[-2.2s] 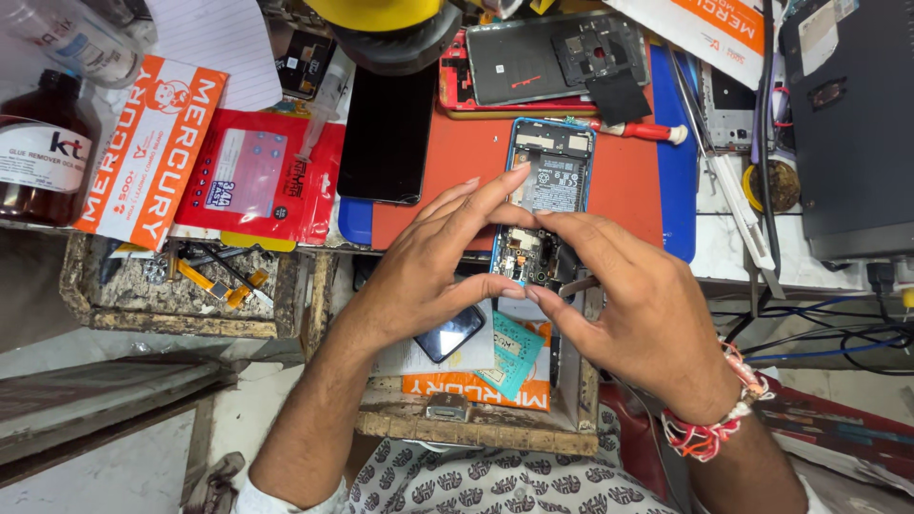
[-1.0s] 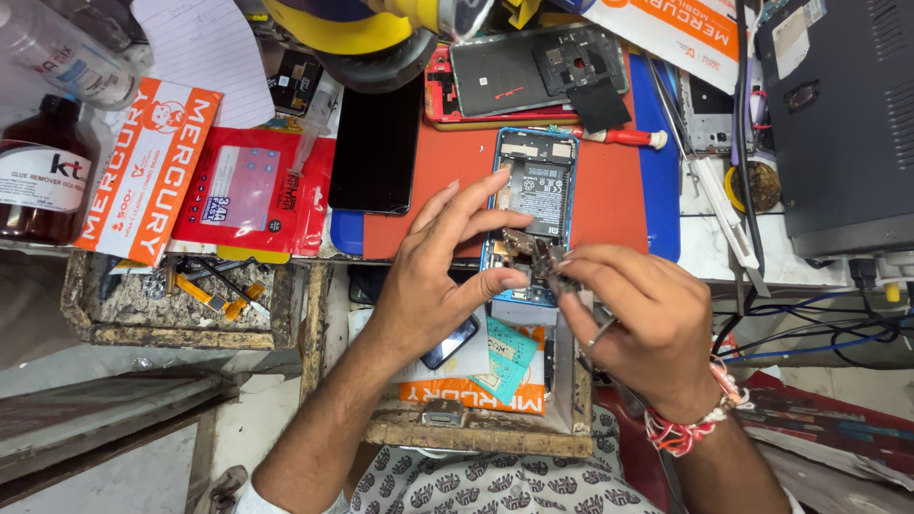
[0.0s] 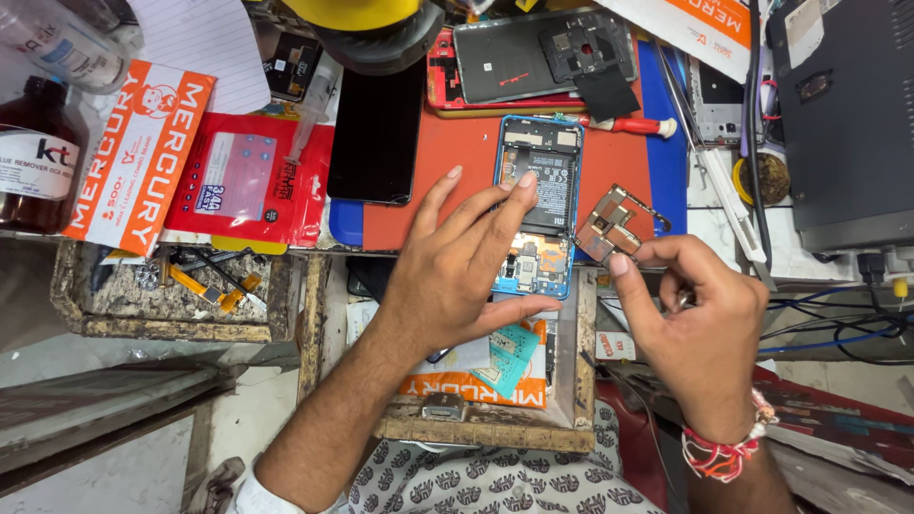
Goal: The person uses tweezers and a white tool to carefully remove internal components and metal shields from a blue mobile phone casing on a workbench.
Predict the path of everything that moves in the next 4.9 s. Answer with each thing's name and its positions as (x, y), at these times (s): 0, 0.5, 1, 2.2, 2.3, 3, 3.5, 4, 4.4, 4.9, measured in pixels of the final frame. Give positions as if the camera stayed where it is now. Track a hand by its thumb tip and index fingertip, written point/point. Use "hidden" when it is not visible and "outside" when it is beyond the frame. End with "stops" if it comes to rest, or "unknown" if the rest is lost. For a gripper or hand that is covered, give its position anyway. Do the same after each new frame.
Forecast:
opened blue phone casing: (536, 207) (538, 209) (540, 204) (534, 211) (534, 211) (543, 216) stops
phone motherboard with copper shields: (617, 227) (612, 218) (607, 179) stops
metal tweezers: (683, 298) (681, 292) (709, 270) (688, 309) (665, 322) (700, 284) (778, 321) (757, 294) (742, 219) (705, 167)
left hand: (555, 315)/(528, 186) (544, 313)/(531, 188) (544, 315)/(532, 187) (558, 319)/(543, 208) (548, 312)/(532, 197) (554, 339)/(538, 220) (568, 343)/(563, 226) (588, 332)/(566, 223) (589, 320)/(563, 223) (585, 316)/(557, 221)
right hand: (620, 260)/(642, 261) (618, 246)/(629, 251) (641, 248)/(656, 208) (632, 255)/(658, 233) (611, 277)/(636, 262) (613, 276)/(610, 249) (786, 285)/(715, 284) (766, 306)/(755, 282) (733, 236)/(751, 209) (708, 197)/(715, 157)

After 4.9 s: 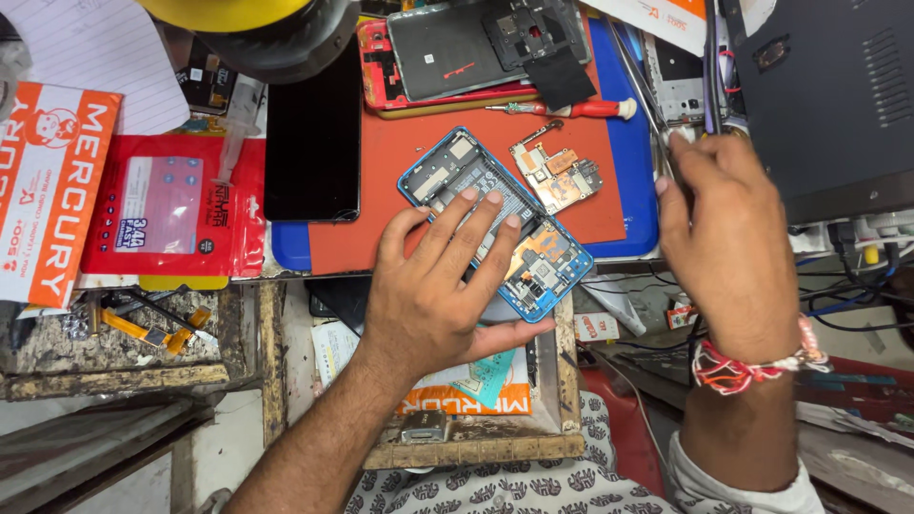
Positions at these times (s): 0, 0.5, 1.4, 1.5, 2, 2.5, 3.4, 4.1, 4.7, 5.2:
metal tweezers: (661, 150) (657, 187) stops
white-handled blade tool: (683, 138) (701, 180) (712, 196) (744, 202) (778, 230) (734, 320) (643, 357) (650, 353) (641, 359) (639, 360)
left hand: (551, 322)/(510, 224) (552, 327)/(515, 226) (550, 329)/(506, 226) (549, 327)/(505, 225) (547, 326)/(510, 227) (543, 331)/(507, 234) (530, 330)/(507, 231) stops
right hand: (668, 181)/(672, 137) (708, 228)/(733, 222) (743, 254)/(756, 259) (774, 280)/(782, 282) (758, 309)/(731, 302) (705, 306)/(716, 255) (575, 303)/(562, 276) stops

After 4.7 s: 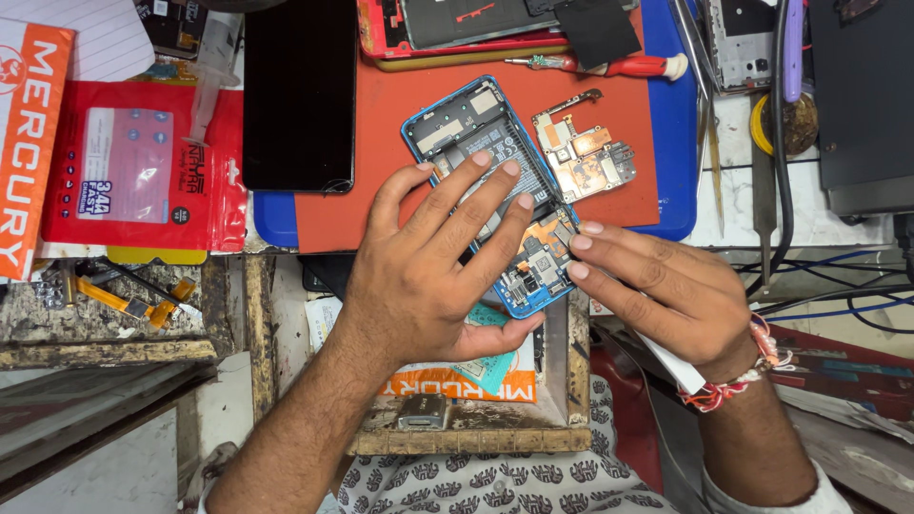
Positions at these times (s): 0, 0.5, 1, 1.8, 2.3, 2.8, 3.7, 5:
white-handled blade tool: (665, 357) (663, 357) (673, 352) (696, 315) (677, 345) (683, 344) (672, 350) (655, 366)
right hand: (586, 287)/(575, 259) (590, 285)/(577, 258) (588, 287)/(576, 260) (617, 265)/(627, 250) (596, 286)/(582, 260) (592, 280)/(586, 262) (592, 289)/(578, 264) (591, 282)/(576, 260)

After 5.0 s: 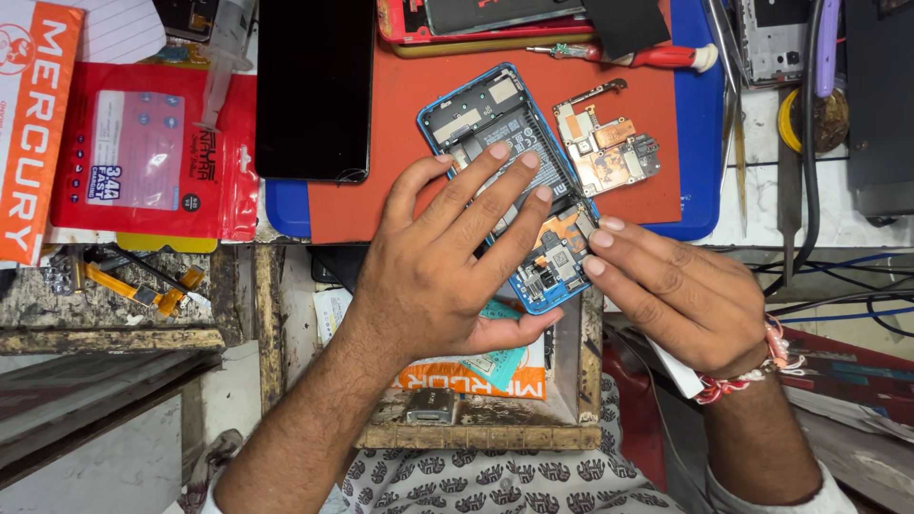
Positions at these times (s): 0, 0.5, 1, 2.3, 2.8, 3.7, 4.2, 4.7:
white-handled blade tool: (674, 366) (692, 356) (691, 355) (685, 363) (681, 365) (728, 331) (754, 316) (726, 317)
right hand: (609, 278)/(594, 255) (607, 282)/(600, 261) (606, 280)/(597, 258) (609, 280)/(598, 259) (608, 281)/(596, 259) (654, 270)/(658, 253) (694, 269)/(689, 246) (665, 264)/(679, 237)

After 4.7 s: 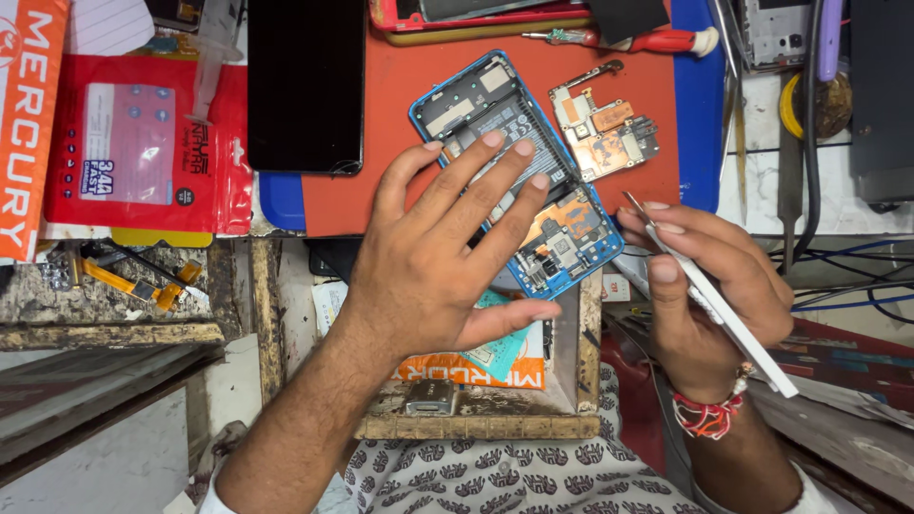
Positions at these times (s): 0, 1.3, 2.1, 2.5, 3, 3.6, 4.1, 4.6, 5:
phone motherboard with copper shields: (604, 127) (594, 122) (620, 123) (613, 136) (584, 119) (464, 82) (478, 110) (473, 124) (472, 114)
white-handled blade tool: (717, 303) (696, 198) (679, 261) (666, 279) (654, 279) (623, 204) (621, 220) (614, 219) (595, 225)
left hand: (561, 316)/(536, 184) (588, 307)/(557, 137) (525, 176)/(553, 94) (558, 154)/(587, 45) (530, 151)/(540, 27) (479, 121)/outside (501, 146)/(499, 24) (500, 142)/(497, 49) (502, 139)/(477, 25)
right hand: (657, 251)/(671, 224) (643, 122)/(665, 143) (657, 150)/(665, 175) (636, 176)/(653, 190) (583, 179)/(625, 182) (552, 156)/(567, 129) (540, 159)/(554, 145) (538, 169)/(553, 153) (515, 161)/(531, 143)

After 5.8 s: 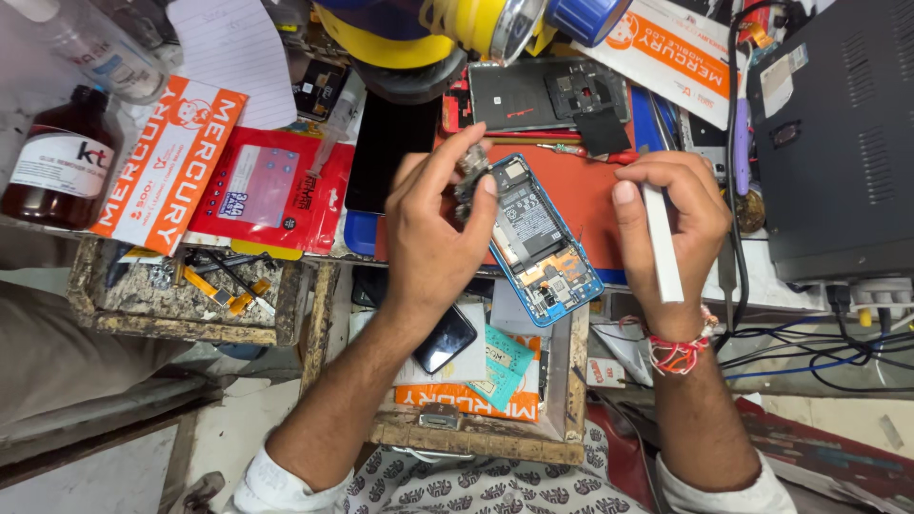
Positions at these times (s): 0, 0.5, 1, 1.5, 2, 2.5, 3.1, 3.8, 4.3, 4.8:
opened blue phone casing: (531, 238) (531, 238) (531, 238) (531, 238) (528, 242) (527, 255) (527, 256) (531, 254) (528, 259) (534, 262)
phone motherboard with copper shields: (473, 168) (502, 91) (491, 99) stops
white-handled blade tool: (660, 237) (652, 237) (650, 240) (657, 244) (653, 274) (630, 268) stops
left hand: (486, 183)/(479, 126) (504, 135)/(462, 66) (520, 135)/(455, 54) (558, 254)/(550, 174) (535, 346)/(556, 208) (540, 343)/(544, 221) (540, 348)/(550, 233) (546, 347)/(550, 233) (567, 242)/(551, 225) (567, 244)/(563, 228)
right hand: (618, 183)/(624, 184) (617, 186)/(622, 181) (617, 188)/(618, 179) (619, 189)/(620, 179) (610, 234)/(605, 215) (584, 245)/(574, 225) (581, 243)/(570, 225) (580, 244)/(573, 227) (582, 243)/(576, 223) (583, 243)/(580, 223)

